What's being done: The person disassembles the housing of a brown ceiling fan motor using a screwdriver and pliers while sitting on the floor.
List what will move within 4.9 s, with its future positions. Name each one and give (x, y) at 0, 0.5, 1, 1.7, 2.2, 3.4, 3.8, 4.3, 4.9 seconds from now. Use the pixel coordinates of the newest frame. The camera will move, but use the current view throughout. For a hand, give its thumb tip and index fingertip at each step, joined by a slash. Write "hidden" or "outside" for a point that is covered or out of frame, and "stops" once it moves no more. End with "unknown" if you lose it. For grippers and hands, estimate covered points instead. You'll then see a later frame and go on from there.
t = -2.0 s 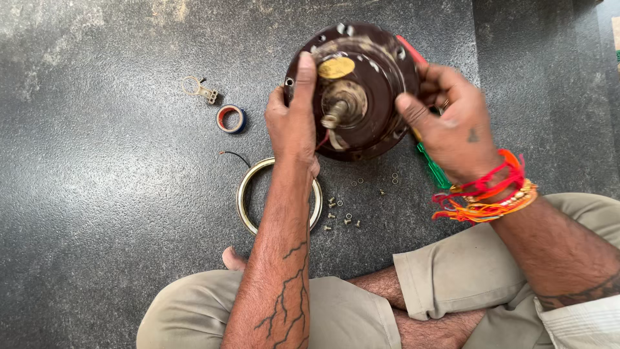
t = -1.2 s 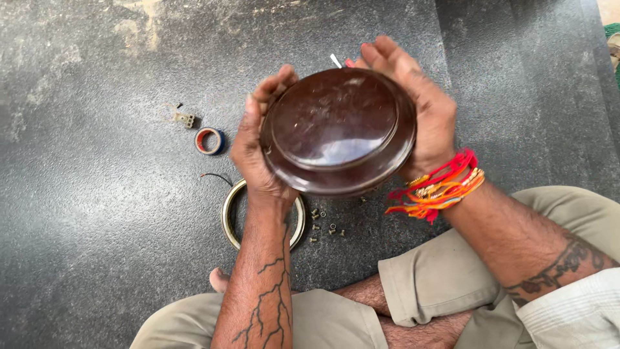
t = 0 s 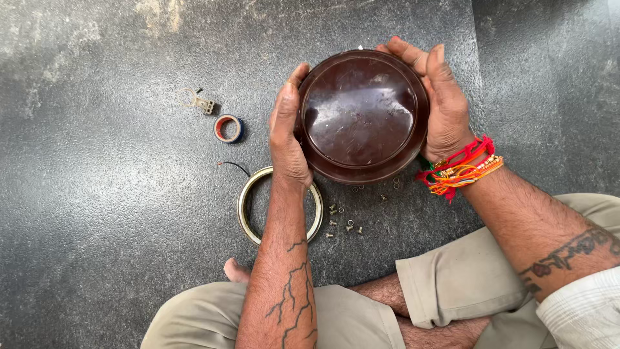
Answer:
brown ceiling fan motor: (362, 116) (363, 101) (352, 111) (353, 108) (351, 111) (353, 100) (352, 94) (351, 101) (346, 109)
left hand: (290, 92)/(301, 69) (256, 92)/(294, 56) (262, 92)/(295, 68) (258, 89)/(297, 66) (260, 89)/(302, 68) (274, 95)/(288, 69) (256, 78)/(285, 60) (251, 94)/(289, 64) (269, 93)/(302, 81)
right hand: (446, 46)/(389, 43) (502, 26)/(398, 30) (459, 38)/(382, 44) (454, 37)/(384, 43) (424, 54)/(386, 45) (437, 50)/(390, 36) (454, 40)/(391, 30) (443, 45)/(386, 39) (417, 64)/(370, 67)

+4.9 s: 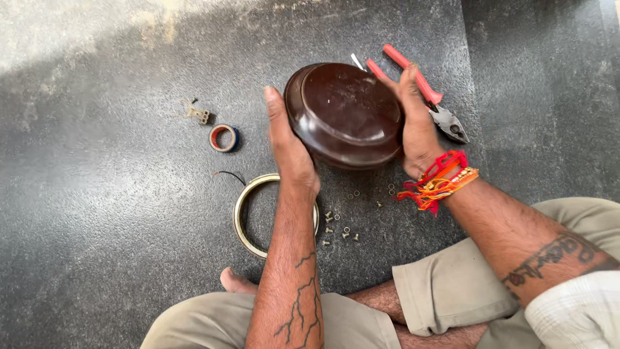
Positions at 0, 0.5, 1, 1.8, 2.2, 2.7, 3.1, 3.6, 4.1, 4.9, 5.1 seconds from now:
brown ceiling fan motor: (345, 115) (349, 88) (349, 104) (344, 111) (355, 97) (341, 100) (349, 93) (342, 103) (344, 101) (347, 105) (341, 118)
left hand: (267, 99)/(300, 86) (254, 98)/(292, 70) (260, 92)/(286, 70) (252, 104)/(283, 75) (250, 94)/(285, 61) (245, 99)/(277, 70) (236, 99)/(273, 57) (233, 105)/(278, 74) (264, 112)/(277, 71) (279, 93)/(298, 101) (275, 96)/(291, 118)
right hand: (417, 70)/(369, 73) (462, 65)/(403, 26) (435, 60)/(392, 44) (419, 70)/(382, 57) (457, 57)/(403, 25) (416, 62)/(387, 41) (466, 63)/(399, 29) (422, 66)/(390, 44) (425, 57)/(382, 43) (388, 66)/(383, 45) (399, 72)/(382, 85)

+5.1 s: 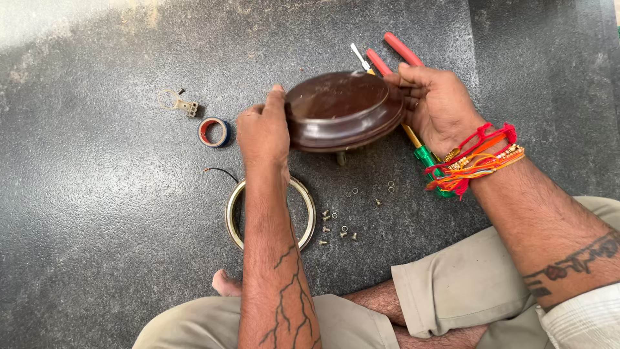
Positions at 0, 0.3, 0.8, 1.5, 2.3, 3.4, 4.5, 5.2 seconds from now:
brown ceiling fan motor: (344, 112) (344, 142) (351, 155) (362, 161) (362, 137) (351, 110) (318, 84) (304, 78)
long yellow screwdriver with green handle: (408, 131) (408, 131) (408, 131) (408, 131) (408, 131) (408, 131) (446, 114) (479, 177)
left hand: (275, 89)/(291, 112) (300, 93)/(278, 130) (306, 89)/(274, 120) (335, 104)/(295, 126) (364, 77)/(313, 88) (341, 142)/(341, 118) (301, 122)/(285, 112) (301, 110)/(284, 102)
right hand: (406, 65)/(388, 78) (386, 91)/(386, 113) (364, 99)/(384, 132) (362, 107)/(400, 154) (392, 89)/(362, 120) (367, 130)/(386, 57) (426, 127)/(423, 126) (462, 184)/(441, 141)

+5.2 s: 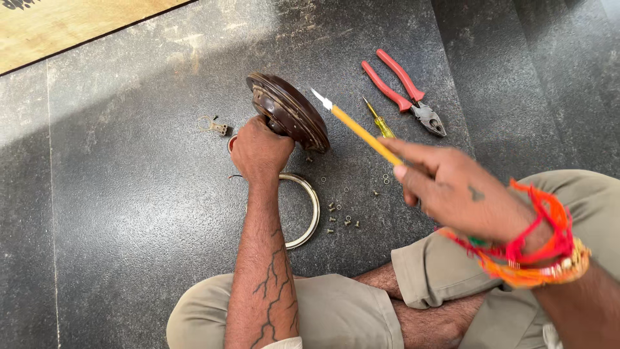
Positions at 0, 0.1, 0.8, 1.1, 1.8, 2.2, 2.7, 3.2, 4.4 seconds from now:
brown ceiling fan motor: (288, 111) (287, 110) (288, 104) (287, 104) (301, 113) (339, 118) (346, 107) (342, 108) (356, 108)
long yellow screwdriver with green handle: (392, 158) (392, 185) (390, 190) (388, 190) (423, 190) (334, 142) (382, 168) (400, 183) (428, 123)
left hand: (288, 136)/(275, 131) (285, 135)/(274, 131) (285, 133)/(275, 133) (286, 133)/(276, 133) (294, 133)/(281, 131) (330, 138)/(322, 131) (336, 131)/(323, 131) (333, 134)/(321, 134) (344, 135)/(333, 131)
right hand: (399, 171)/(386, 143) (397, 202)/(379, 160) (402, 219)/(383, 166) (401, 220)/(385, 167) (418, 213)/(384, 179) (360, 184)/(338, 132) (412, 229)/(391, 164) (433, 249)/(410, 177) (447, 175)/(436, 149)

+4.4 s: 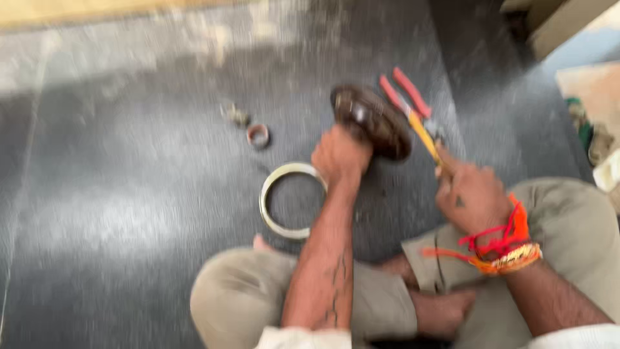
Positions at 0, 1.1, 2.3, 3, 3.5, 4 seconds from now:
brown ceiling fan motor: (371, 121) (357, 108) (339, 107) (338, 106) (334, 107) (332, 113)
long yellow screwdriver with green handle: (429, 143) (432, 135) (416, 180) (410, 178) (409, 160) (409, 169)
left hand: (357, 142)/(345, 139) (363, 115)/(355, 130) (354, 99)/(342, 129) (350, 113)/(348, 134) (347, 115)/(344, 134) (349, 121)/(349, 141)
right hand: (442, 187)/(433, 166) (432, 149)/(433, 140) (416, 204)/(420, 167) (406, 192)/(407, 159) (417, 191)/(414, 158) (406, 183)/(405, 150)

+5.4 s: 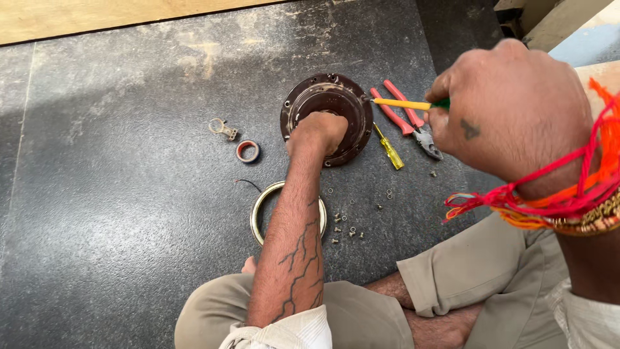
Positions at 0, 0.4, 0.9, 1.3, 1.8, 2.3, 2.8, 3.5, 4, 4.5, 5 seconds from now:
brown ceiling fan motor: (326, 118) (327, 142) (318, 143) (316, 141) (314, 145) (322, 133) (334, 131) (335, 134) (324, 148) (326, 147) (325, 152)
long yellow screwdriver with green handle: (422, 106) (391, 106) (372, 70) (367, 72) (369, 86) (436, 105) (350, 107) stops
left hand: (332, 122)/(332, 129) (328, 133)/(315, 124) (337, 99)/(329, 126) (315, 96)/(322, 134) (321, 98)/(323, 134) (276, 98)/(292, 130) (264, 112)/(288, 137) (286, 121)/(272, 135) (311, 112)/(299, 114) (327, 137)/(291, 125) (327, 127)/(306, 141)
right hand: (440, 108)/(436, 93) (408, 107)/(413, 90) outside/(378, 20) (375, 11)/(386, 41) (373, 39)/(379, 59) (522, 81)/(491, 110) (389, 92)/(394, 93) (328, 153)/(340, 96) (334, 144)/(356, 134) (349, 138)/(338, 152) (355, 129)/(344, 149)

